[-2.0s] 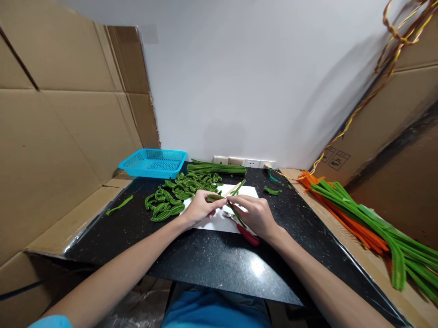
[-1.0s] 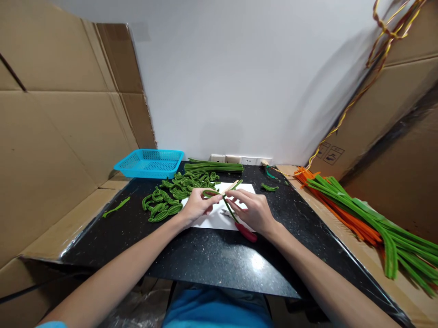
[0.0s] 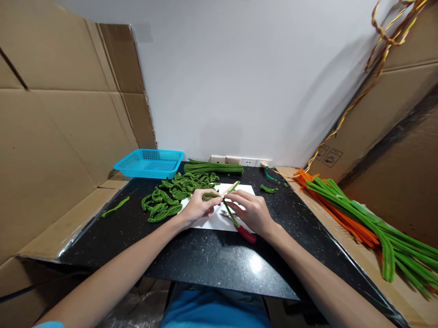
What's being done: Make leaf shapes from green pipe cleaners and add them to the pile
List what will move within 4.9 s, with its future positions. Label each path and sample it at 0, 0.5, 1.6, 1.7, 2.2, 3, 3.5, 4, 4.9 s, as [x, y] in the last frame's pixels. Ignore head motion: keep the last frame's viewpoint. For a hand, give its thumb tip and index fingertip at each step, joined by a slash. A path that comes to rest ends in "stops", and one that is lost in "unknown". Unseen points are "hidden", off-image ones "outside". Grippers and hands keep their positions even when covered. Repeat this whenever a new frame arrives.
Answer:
green pipe cleaner: [218, 196] [217, 196] [219, 197] [219, 197] [219, 197] [219, 200] [227, 205] [222, 198] [222, 203]
left hand: [226, 199]/[223, 200] [224, 197]/[221, 202] [225, 196]/[221, 201] [225, 197]/[221, 202] [227, 199]/[221, 203] [226, 202]/[224, 204] [222, 209]/[229, 206] [223, 198]/[224, 199] [227, 205]/[224, 209]
right hand: [228, 201]/[224, 200] [230, 202]/[221, 195] [226, 204]/[225, 202] [227, 205]/[224, 203] [231, 203]/[223, 198] [231, 205]/[223, 203] [223, 200]/[230, 210] [231, 200]/[230, 204] [231, 208]/[225, 205]

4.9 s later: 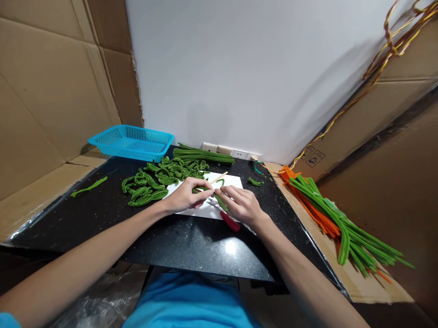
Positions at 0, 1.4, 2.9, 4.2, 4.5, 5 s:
right hand: [220, 196]/[215, 194] [220, 195]/[213, 192] [212, 187]/[213, 189] [215, 196]/[211, 194] [213, 199]/[209, 199] [216, 196]/[211, 195]

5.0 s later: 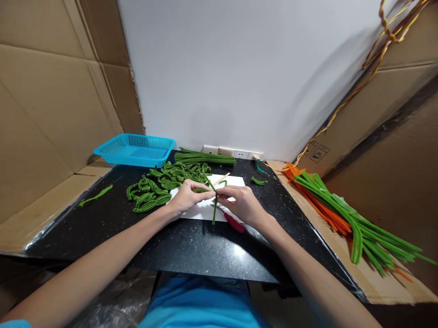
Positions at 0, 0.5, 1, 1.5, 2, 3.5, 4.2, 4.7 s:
left hand: [217, 194]/[216, 194] [220, 200]/[219, 200] [219, 202]/[217, 203] [217, 192]/[213, 179] [221, 192]/[223, 187] [215, 182]/[212, 187] [219, 186]/[212, 192] [219, 187]/[213, 189]
right hand: [218, 198]/[214, 197] [216, 200]/[216, 202] [217, 202]/[218, 207] [220, 195]/[222, 198] [215, 196]/[224, 202] [219, 184]/[220, 183] [213, 189]/[213, 189] [214, 190]/[215, 182]

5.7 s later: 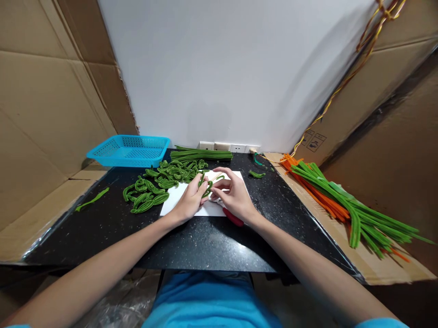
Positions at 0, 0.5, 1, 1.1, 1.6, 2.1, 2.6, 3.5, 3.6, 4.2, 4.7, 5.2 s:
right hand: [209, 189]/[211, 173] [209, 191]/[208, 176] [209, 190]/[208, 173] [208, 189]/[208, 174] [211, 183]/[210, 182] [214, 179]/[213, 183] [211, 182]/[212, 185] [212, 180]/[215, 187] stops

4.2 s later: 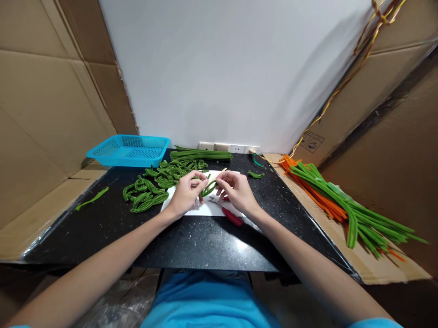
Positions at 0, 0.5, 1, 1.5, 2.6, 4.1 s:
left hand: [211, 181]/[206, 182] [216, 186]/[213, 181] [218, 186]/[216, 196] [217, 187]/[216, 196] [218, 187]/[216, 188] [214, 183]/[211, 188]

